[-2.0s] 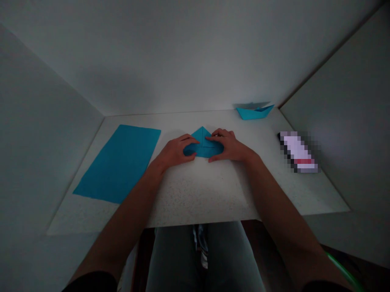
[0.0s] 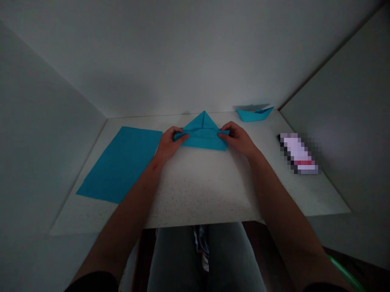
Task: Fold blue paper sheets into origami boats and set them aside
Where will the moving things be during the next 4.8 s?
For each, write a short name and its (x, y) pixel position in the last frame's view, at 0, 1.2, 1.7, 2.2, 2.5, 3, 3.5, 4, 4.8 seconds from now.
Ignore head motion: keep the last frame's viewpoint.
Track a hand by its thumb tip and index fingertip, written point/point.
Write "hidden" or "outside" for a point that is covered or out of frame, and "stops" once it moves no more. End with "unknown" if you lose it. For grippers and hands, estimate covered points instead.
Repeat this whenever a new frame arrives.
blue origami paper: (203, 134) (204, 127) (206, 132) (205, 143) (204, 142) (198, 138) (201, 132) (201, 127) (198, 128)
left hand: (188, 136)/(182, 134) (187, 134)/(181, 129) (185, 133)/(184, 131) (188, 143)/(190, 142) (185, 141)/(181, 124) (181, 130)/(175, 122) (183, 131)/(177, 123) (186, 131)/(183, 131) (183, 130)/(175, 130)
right hand: (218, 135)/(222, 132) (223, 127)/(225, 121) (223, 128)/(220, 126) (223, 139)/(215, 138) (221, 141)/(219, 125) (218, 139)/(218, 128) (220, 134)/(222, 132) (222, 133)/(223, 130) (218, 135)/(219, 135)

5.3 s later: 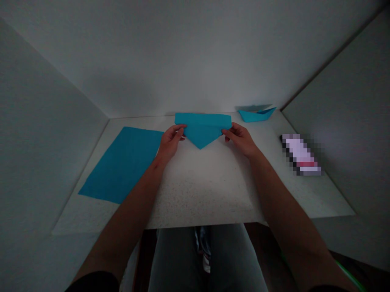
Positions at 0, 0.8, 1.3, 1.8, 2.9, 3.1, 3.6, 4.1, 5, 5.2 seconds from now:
blue origami paper: (202, 128) (205, 136) (206, 123) (204, 123) (203, 130) (200, 135) (200, 132) (202, 131) (203, 136) (205, 142)
left hand: (185, 129)/(184, 127) (180, 132)/(182, 128) (186, 129)/(181, 131) (190, 135)/(184, 130) (195, 138)/(188, 139) (199, 145)/(193, 139) (196, 142)/(189, 132) (192, 136)/(187, 131) (195, 140)/(191, 139) (200, 149)/(197, 147)
right hand: (221, 131)/(223, 132) (225, 131)/(222, 128) (223, 129)/(226, 129) (222, 130)/(225, 124) (217, 133)/(214, 127) (211, 142)/(203, 138) (210, 140)/(207, 132) (212, 137)/(213, 131) (213, 135)/(214, 132) (209, 139)/(210, 130)

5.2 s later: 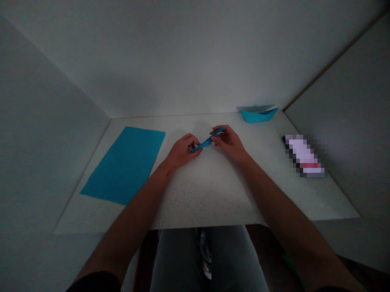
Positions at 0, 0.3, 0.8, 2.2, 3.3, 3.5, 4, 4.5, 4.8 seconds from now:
blue origami paper: (207, 142) (206, 147) (203, 139) (204, 128) (203, 135) (203, 134) (236, 122) (253, 120) (255, 121)
left hand: (202, 150)/(199, 147) (208, 157)/(206, 141) (195, 141)/(199, 133) (191, 132)/(185, 129) (184, 127)/(190, 131) (187, 128)/(191, 131) (191, 134)/(183, 123) (191, 134)/(181, 123) (177, 129)/(172, 122)
right hand: (211, 139)/(211, 131) (204, 149)/(202, 132) (211, 138)/(209, 128) (220, 128)/(224, 131) (221, 131)/(220, 125) (218, 133)/(216, 135) (250, 125)/(247, 125) (254, 122)/(263, 114) (231, 131)/(229, 130)

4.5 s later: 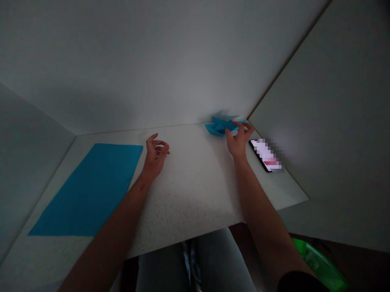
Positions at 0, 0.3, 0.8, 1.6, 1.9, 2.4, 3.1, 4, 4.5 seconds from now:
blue origami paper: (91, 188) (91, 188) (120, 197) (199, 204) (199, 204) (195, 216) (197, 203) (193, 210) (199, 211)
left hand: (168, 146)/(158, 135) (154, 142)/(148, 136) (137, 217)/(124, 198) (178, 210)/(169, 185) (178, 208)/(173, 186) (167, 199)/(167, 195) (186, 199)/(182, 180) (184, 192)/(168, 182) (189, 204)/(190, 187)
right hand: (225, 130)/(231, 123) (206, 139)/(205, 138) (203, 143)/(201, 143) (211, 198)/(209, 173) (211, 195)/(209, 177) (215, 192)/(214, 186) (204, 185)/(203, 168) (205, 211)/(201, 192) (204, 214)/(200, 191)

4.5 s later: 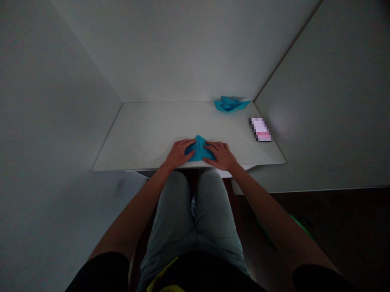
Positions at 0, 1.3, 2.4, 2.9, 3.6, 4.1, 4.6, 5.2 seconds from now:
blue origami paper: (199, 150) (198, 154) (199, 160) (200, 153) (201, 162) (201, 161) (201, 154) (196, 155)
left hand: (194, 152)/(196, 142) (194, 160)/(193, 151) (186, 166)/(189, 163) (184, 149)/(179, 139) (183, 166)/(187, 160) (185, 162)/(184, 149) (184, 154)/(184, 146) (187, 164)/(190, 152)
right hand: (203, 159)/(203, 147) (209, 155)/(203, 151) (217, 167)/(210, 164) (212, 147)/(215, 136) (219, 166)/(211, 159) (215, 158)/(212, 148) (214, 152)/(215, 146) (201, 163)/(198, 151)

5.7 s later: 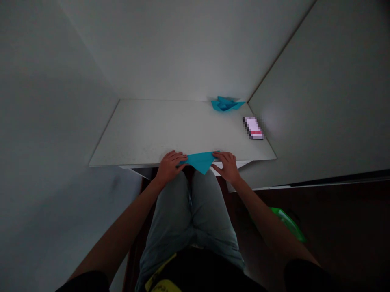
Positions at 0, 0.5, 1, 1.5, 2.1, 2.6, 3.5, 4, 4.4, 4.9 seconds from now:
blue origami paper: (201, 161) (197, 144) (197, 147) (198, 154) (198, 146) (196, 142) (196, 138) (200, 137) (197, 138) (197, 142)
left hand: (186, 162)/(188, 159) (183, 147)/(183, 147) (186, 154)/(186, 152) (186, 161)/(186, 160) (200, 157)/(194, 138) (200, 151)/(191, 136) (190, 144)/(193, 137) (192, 147)/(197, 141) (187, 142)/(187, 130) (186, 141)/(189, 135)
right hand: (212, 163)/(212, 155) (213, 144)/(214, 145) (211, 160)/(209, 153) (215, 159)/(211, 157) (204, 139)/(205, 132) (201, 144)/(203, 137) (199, 147)/(193, 139) (196, 150)/(194, 147) (196, 150)/(194, 143) (202, 143)/(200, 135)

